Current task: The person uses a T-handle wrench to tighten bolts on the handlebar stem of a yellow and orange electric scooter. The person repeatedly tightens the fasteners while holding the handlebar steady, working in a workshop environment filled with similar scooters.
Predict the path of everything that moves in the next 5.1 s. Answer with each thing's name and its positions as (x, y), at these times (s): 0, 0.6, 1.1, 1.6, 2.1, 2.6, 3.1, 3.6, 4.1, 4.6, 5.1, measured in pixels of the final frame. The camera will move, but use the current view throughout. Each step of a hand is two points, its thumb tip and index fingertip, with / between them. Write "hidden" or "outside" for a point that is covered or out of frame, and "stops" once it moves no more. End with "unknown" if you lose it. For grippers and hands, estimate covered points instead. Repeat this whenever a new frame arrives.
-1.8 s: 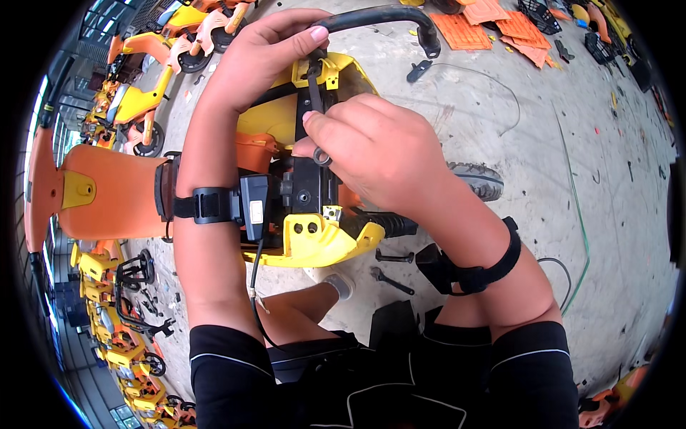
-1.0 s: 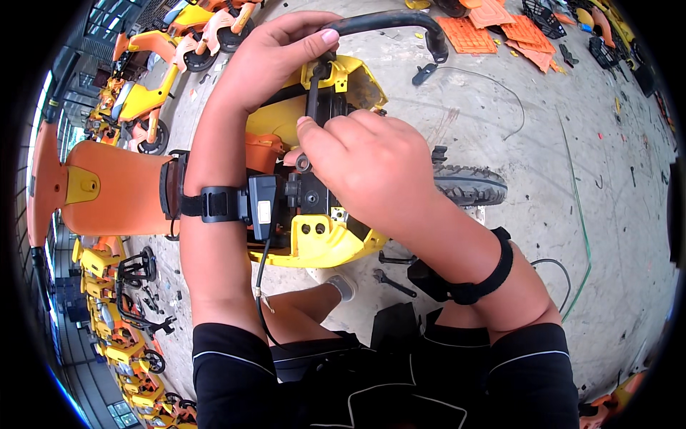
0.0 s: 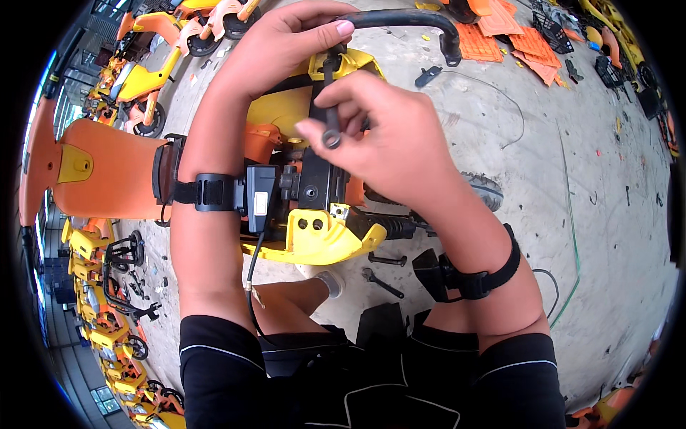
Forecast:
dark metal socket wrench: (330, 97) (389, 48) (343, 97) (391, 52) (366, 83) (329, 98) (316, 96) (372, 69) (393, 61) (357, 88) (355, 88)
left hand: (346, 27)/(349, 18) (350, 28)/(355, 17) stops
right hand: (311, 126)/(331, 103) (396, 37)/(393, 42) (323, 135)/(340, 102) (418, 33)/(407, 46) (348, 106)/(370, 86) (315, 143)/(335, 120) (298, 139)/(316, 121) (374, 59)/(389, 74) (405, 46)/(402, 54) (346, 109)/(369, 93) (337, 112)/(361, 97)

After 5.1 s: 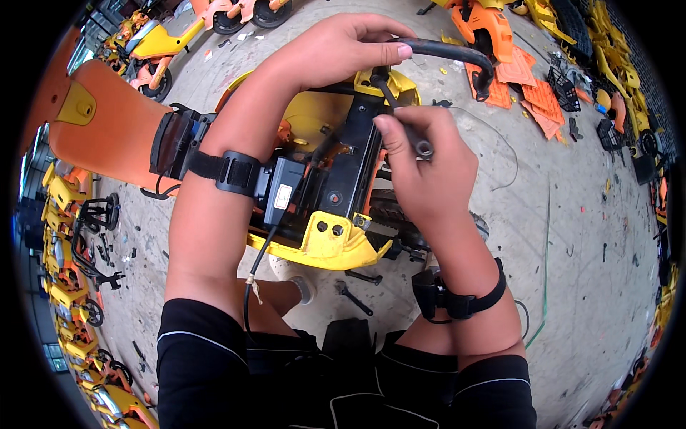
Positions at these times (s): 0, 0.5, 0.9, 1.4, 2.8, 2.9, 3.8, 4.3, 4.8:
dark metal socket wrench: (398, 110) (444, 87) (391, 111) (435, 87) (395, 117) (388, 117) (424, 101) (381, 107) (437, 79)
right hand: (376, 127)/(400, 120) (466, 86)/(455, 82) (369, 143)/(389, 121) (463, 81)/(447, 84) (379, 143)/(402, 131) (374, 145)/(396, 132) (433, 117)/(435, 102) (363, 140)/(380, 122) (471, 79)/(449, 79)

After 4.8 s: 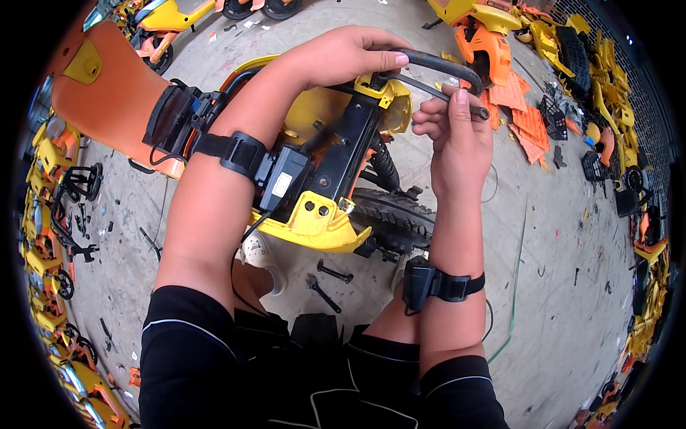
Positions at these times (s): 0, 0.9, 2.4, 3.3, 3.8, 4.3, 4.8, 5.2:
dark metal socket wrench: (431, 91) (382, 113) (418, 111) (379, 113) (428, 90) (409, 109) (394, 113) (434, 94)
right hand: (461, 95)/(442, 93) (356, 138)/(382, 124) (431, 117)/(424, 109) (355, 131)/(381, 120) (456, 86)/(433, 85) (406, 119)/(407, 108) (388, 123)/(398, 113) (450, 90)/(431, 86)

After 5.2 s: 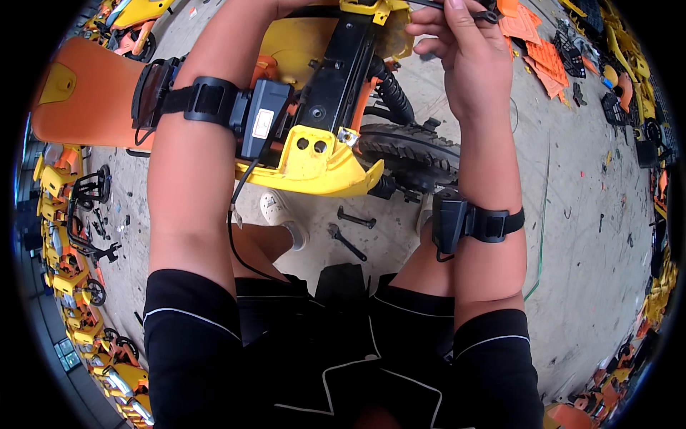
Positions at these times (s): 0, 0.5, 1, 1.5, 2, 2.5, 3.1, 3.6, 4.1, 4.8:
dark metal socket wrench: (437, 4) (448, 41) (453, 28) (459, 16) (379, 29) (431, 4) (435, 8) (376, 26) (429, 11) (406, 23)
right hand: outside (408, 20)/(409, 11) outside/(431, 2) (467, 1)/(447, 2) (354, 48)/(381, 33) outside/(433, 2) (464, 5)/(442, 6) (350, 55)/(376, 32) (462, 4)/(435, 10) (406, 25)/(412, 20)

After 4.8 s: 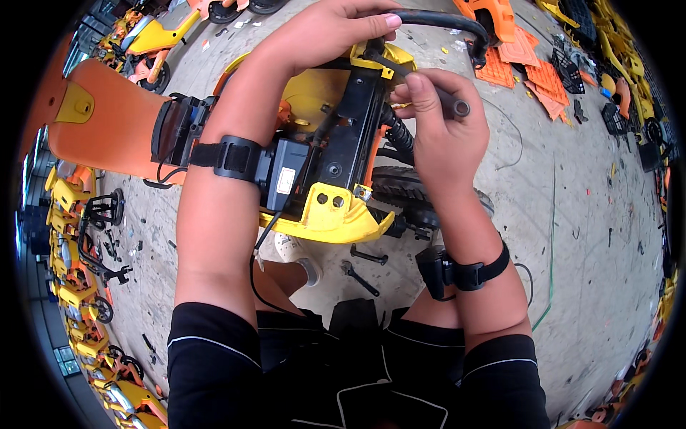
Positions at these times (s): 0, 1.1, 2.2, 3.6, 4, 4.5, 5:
dark metal socket wrench: (411, 77) (432, 61) (395, 79) (431, 57) (436, 57) (380, 85) (432, 56)
right hand: (411, 80)/(417, 73) (452, 58)/(439, 59) (385, 91)/(397, 86) (450, 54)/(438, 54) (455, 56)/(445, 54) (367, 112)/(380, 91) (457, 55)/(440, 55)

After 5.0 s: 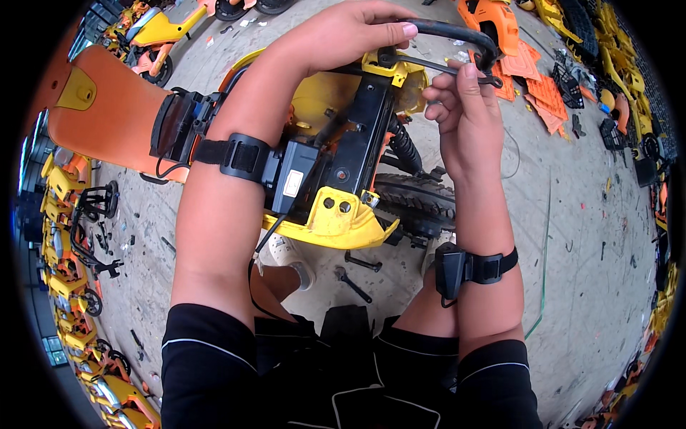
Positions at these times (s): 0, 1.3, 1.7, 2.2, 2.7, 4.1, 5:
dark metal socket wrench: (443, 68) (444, 69) (453, 69) (389, 95) (459, 70) (390, 98) (447, 72)
right hand: (468, 67)/(450, 66) (470, 70)/(455, 68) (473, 77)/(462, 68) (375, 130)/(388, 109) (484, 84)/(473, 77) (365, 137)/(383, 117) (478, 74)/(458, 69)

